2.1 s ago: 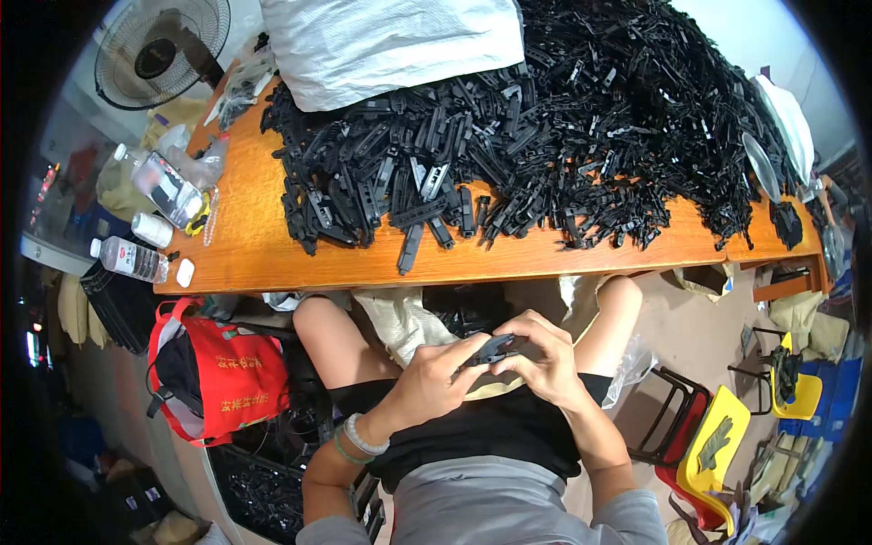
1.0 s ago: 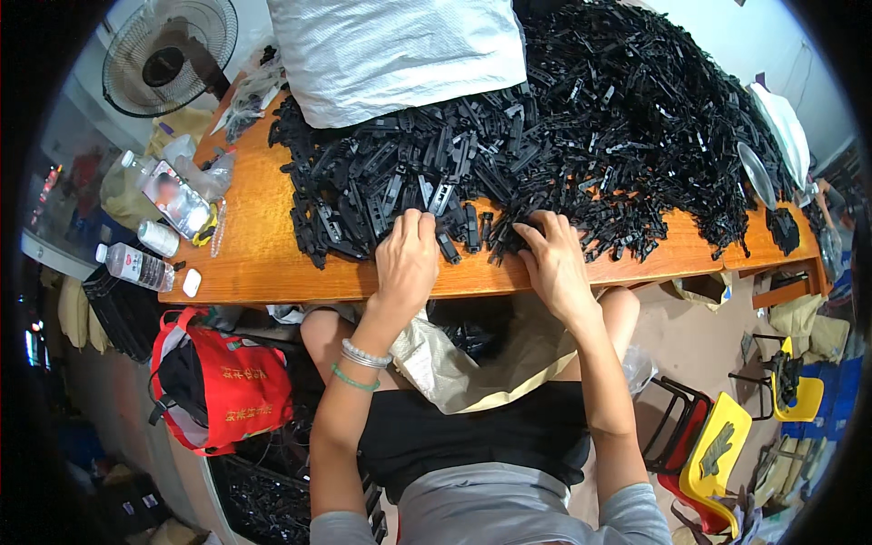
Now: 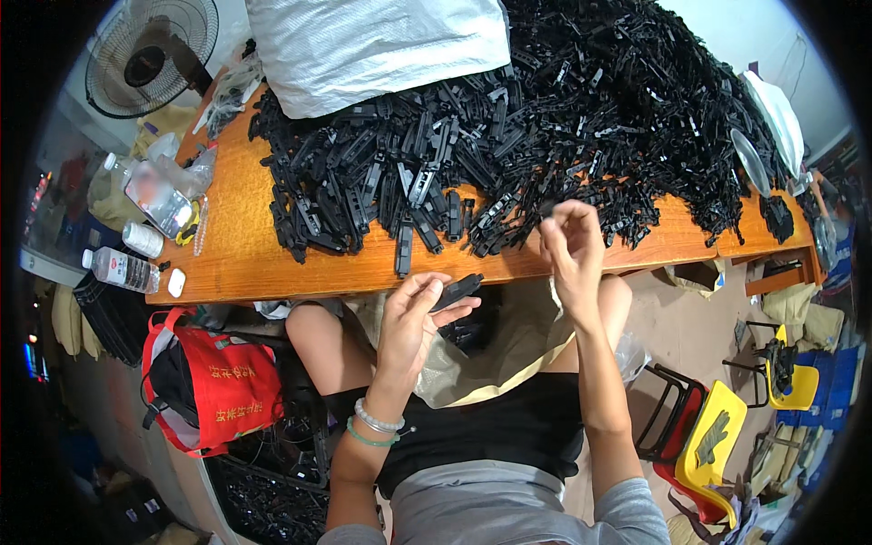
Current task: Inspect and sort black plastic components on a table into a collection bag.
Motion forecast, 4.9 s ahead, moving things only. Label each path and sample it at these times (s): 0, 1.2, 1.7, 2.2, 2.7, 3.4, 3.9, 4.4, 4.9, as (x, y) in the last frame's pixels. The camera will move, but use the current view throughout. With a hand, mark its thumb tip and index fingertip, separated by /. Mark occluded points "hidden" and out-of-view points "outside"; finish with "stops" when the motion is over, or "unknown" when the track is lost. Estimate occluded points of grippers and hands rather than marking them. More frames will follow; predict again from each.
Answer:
black plastic housing: (456, 292) (469, 327) (474, 335) hidden hidden hidden hidden hidden hidden
black plastic housing: (403, 251) (403, 251) (403, 251) (402, 244) (405, 271) (470, 300) (475, 316) (474, 325) hidden
thin black plastic clip: (549, 211) (484, 337) (494, 334) hidden hidden hidden hidden hidden hidden
thin black plastic clip: hidden hidden hidden hidden (510, 233) (480, 317) (481, 330) (489, 324) hidden
left hand: (432, 279)/(448, 280) (464, 348)/(459, 316) (471, 352)/(468, 323) (407, 242)/(392, 240) (406, 263)/(395, 259) (470, 314)/(472, 289) (468, 341)/(468, 304) (471, 342)/(471, 313) (416, 235)/(423, 223)
right hand: (541, 227)/(551, 211) (483, 342)/(485, 300) (486, 346)/(488, 319) (505, 249)/(503, 235) (504, 252)/(501, 239) (483, 322)/(488, 309) (482, 328)/(495, 286) (479, 335)/(485, 310) (500, 235)/(502, 227)

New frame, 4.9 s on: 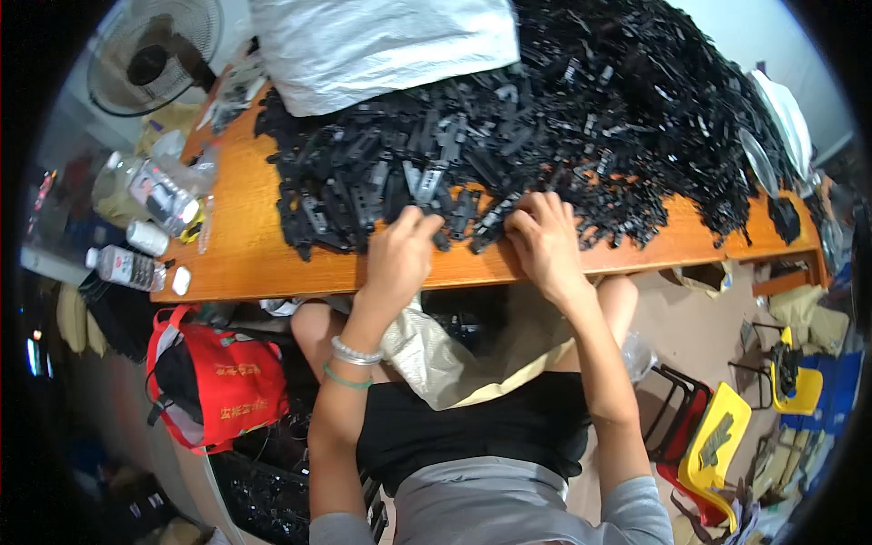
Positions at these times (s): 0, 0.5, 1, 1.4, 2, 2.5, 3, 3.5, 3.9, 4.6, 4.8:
black plastic housing: (437, 234) (427, 227) (493, 297) (489, 315) (486, 336) hidden hidden hidden hidden hidden hidden
black plastic housing: hidden hidden hidden hidden hidden hidden hidden (458, 294) (468, 306) (477, 327) (484, 333)
thin black plastic clip: hidden (558, 233) (490, 314) (495, 328) (502, 334) hidden hidden hidden hidden hidden hidden
thin black plastic clip: hidden hidden (492, 240) (492, 240) (492, 240) (492, 240) (488, 251) (469, 304) (467, 326) (490, 335) (497, 337)
left hand: (428, 232)/(435, 220) (433, 240)/(421, 233) (485, 298)/(488, 279) (485, 343)/(481, 307) (483, 347)/(484, 318) (450, 266)/(442, 257) (431, 195)/(420, 184) (438, 289)/(450, 281) (453, 303)/(466, 297) (473, 342)/(472, 305) (474, 349)/(478, 318)
right hand: (513, 234)/(515, 226) (544, 221)/(545, 213) (501, 315)/(505, 304) (495, 331)/(502, 313) (492, 338)/(499, 317) (499, 296)/(502, 273) (498, 260)/(497, 246) (476, 303)/(471, 289) (478, 330)/(475, 314) (491, 339)/(495, 307) (491, 343)/(490, 314)

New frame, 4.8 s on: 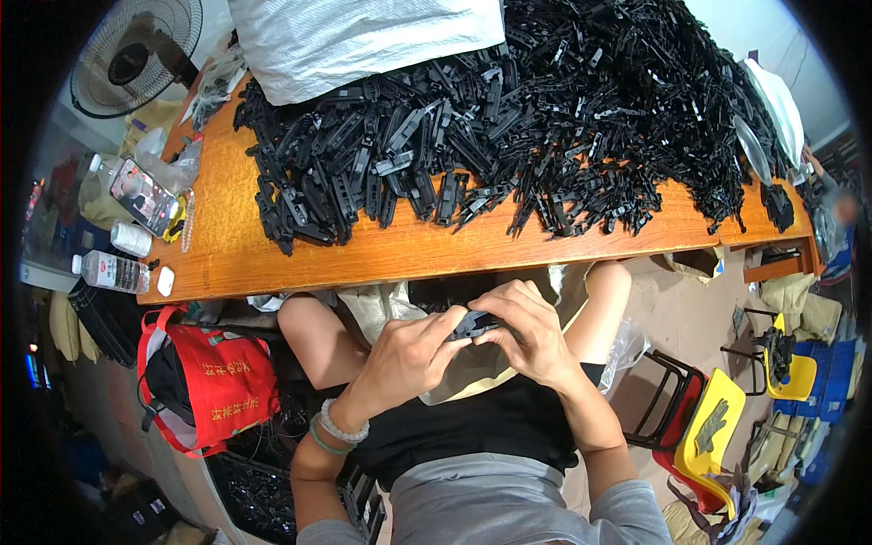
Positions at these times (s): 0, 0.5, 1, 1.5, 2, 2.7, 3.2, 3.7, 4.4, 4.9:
black plastic housing: hidden hidden hidden hidden (472, 135) (478, 295) (484, 325) hidden hidden hidden
black plastic housing: hidden hidden hidden hidden hidden hidden hidden hidden (384, 180) (414, 266)
thin black plastic clip: hidden hidden hidden (482, 246) (478, 242) (486, 311) (501, 322) hidden hidden hidden
left hand: (460, 342)/(463, 309) (461, 341)/(462, 309) (417, 143)/(409, 122) (451, 184)/(445, 157) (456, 153)/(458, 124) (475, 323)/(474, 285) (472, 338)/(477, 307) (452, 321)/(447, 296) (390, 202)/(373, 172) (401, 272)/(418, 245)
right hand: (477, 335)/(476, 305) (475, 331)/(478, 310) (488, 204)/(483, 186) (483, 255)/(481, 238) (487, 249)/(484, 235) (489, 315)/(494, 299) (482, 336)/(491, 305) (484, 282)/(482, 263) (468, 230)/(463, 216) (483, 258)/(479, 243)

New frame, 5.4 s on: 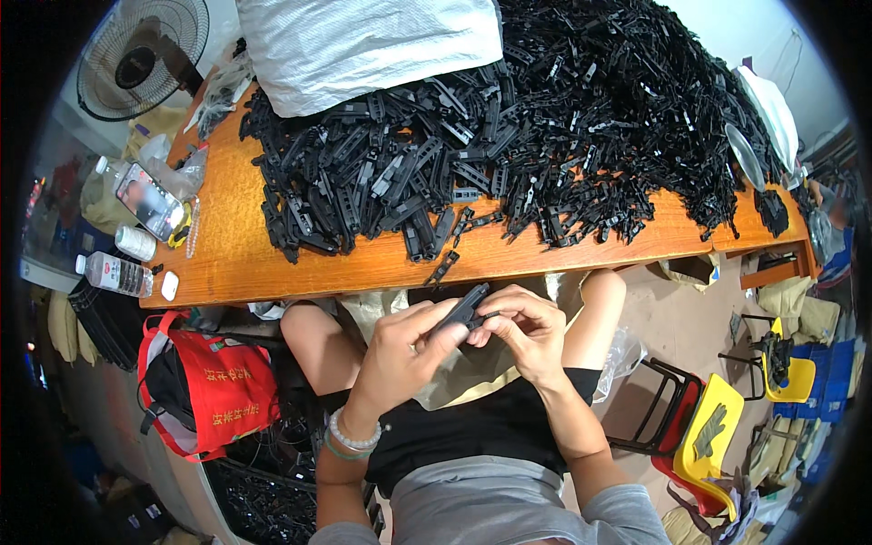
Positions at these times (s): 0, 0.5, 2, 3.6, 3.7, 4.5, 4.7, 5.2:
black plastic housing: (461, 311) (474, 343) hidden hidden hidden hidden hidden hidden
black plastic housing: hidden hidden hidden hidden (388, 181) (450, 270) (460, 275) (472, 304)
thin black plastic clip: (477, 323) (488, 350) hidden hidden hidden hidden hidden hidden
thin black plastic clip: (441, 267) (441, 267) (457, 321) hidden hidden hidden hidden hidden
thin black plastic clip: hidden hidden hidden hidden (484, 215) (470, 280) (472, 290) (481, 311)
left hand: (452, 324)/(461, 298) (465, 360)/(465, 331) (431, 302)/(436, 288) (404, 184)/(389, 177) (396, 189)/(379, 190) (425, 268)/(443, 255) (449, 287)/(464, 274) (464, 324)/(466, 290)
right hand: (483, 319)/(477, 309) (475, 357)/(486, 321) (461, 326)/(452, 311) (477, 231)/(478, 218) (484, 223)/(485, 212) (479, 276)/(471, 266) (478, 292)/(472, 280) (473, 316)/(475, 284)

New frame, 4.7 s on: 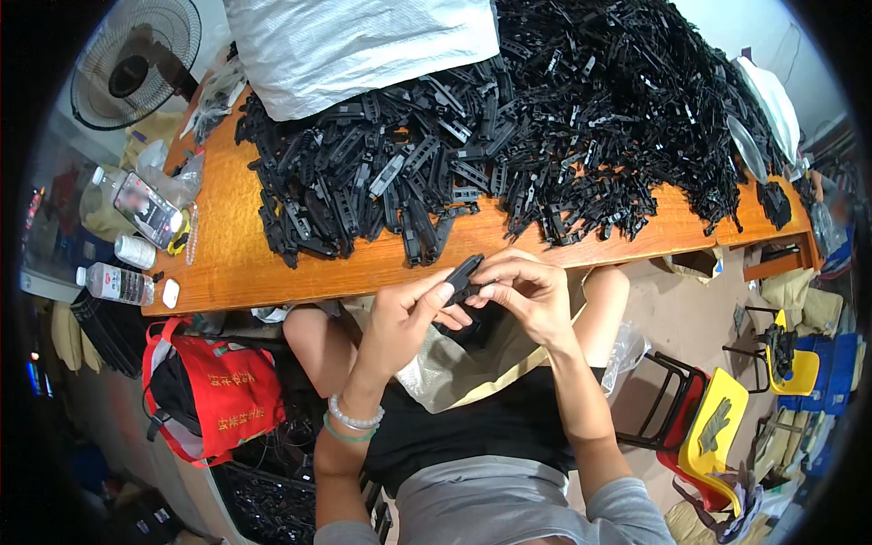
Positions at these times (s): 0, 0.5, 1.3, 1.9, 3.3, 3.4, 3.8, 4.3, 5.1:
black plastic housing: (461, 277) (473, 306) (470, 305) hidden hidden hidden hidden hidden hidden
thin black plastic clip: (473, 292) (482, 313) (485, 304) hidden hidden hidden hidden hidden hidden
left hand: (450, 289)/(465, 276) (465, 326)/(467, 292) (464, 324)/(462, 291) (416, 216)/(401, 223) (453, 335)/(450, 300) (452, 336)/(450, 302) (456, 334)/(455, 305) (471, 346)/(469, 316) (436, 240)/(423, 235)
right hand: (479, 293)/(473, 281) (474, 317)/(476, 286) (473, 311)/(477, 291) (461, 221)/(461, 208) (470, 324)/(469, 291) (472, 323)/(470, 292) (473, 320)/(475, 298) (478, 331)/(482, 310) (527, 231)/(520, 222)

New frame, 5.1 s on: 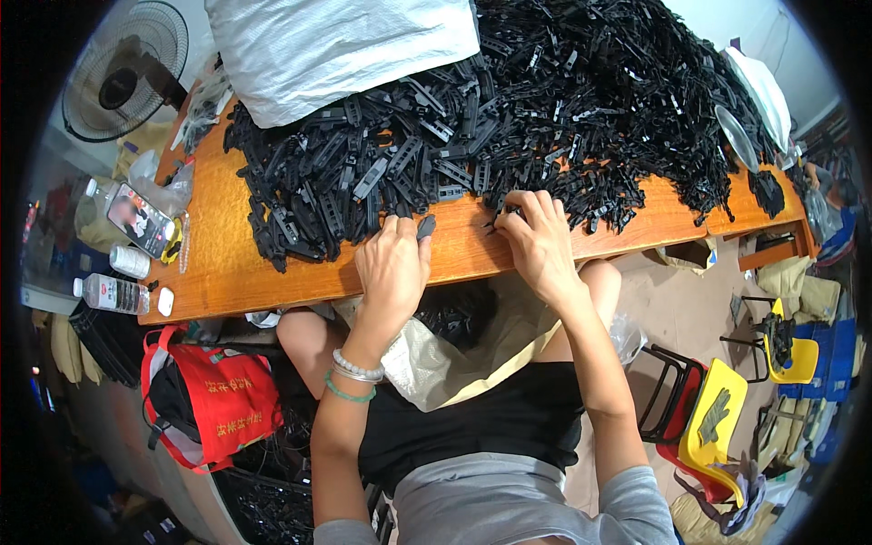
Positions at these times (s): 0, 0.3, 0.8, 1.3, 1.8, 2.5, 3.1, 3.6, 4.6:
black plastic housing: (424, 230) (432, 247) (454, 281) (455, 299) (462, 319) hidden hidden hidden hidden
black plastic housing: (386, 240) (386, 240) (386, 240) (386, 240) (386, 240) (389, 232) (404, 264) (461, 297) (465, 324)
thin black plastic clip: (511, 213) (521, 203) (460, 296) (468, 313) (480, 316) hidden hidden hidden hidden
thin black plastic clip: hidden hidden hidden hidden hidden (511, 231) (540, 224) (467, 314) (481, 323)
left hand: (422, 240)/(409, 236) (425, 241)/(421, 242) (431, 274)/(450, 265) (453, 321)/(451, 287) (459, 333)/(460, 303) (394, 237)/(379, 233) (405, 274)/(392, 268) (441, 296)/(454, 280) (461, 336)/(460, 309)
right hand: (512, 227)/(505, 219) (513, 210)/(532, 178) (472, 296)/(460, 275) (469, 316)/(466, 294) (472, 325)/(478, 298) (501, 233)/(513, 221) (542, 234)/(545, 215) (478, 319)/(474, 297) (480, 327)/(482, 304)

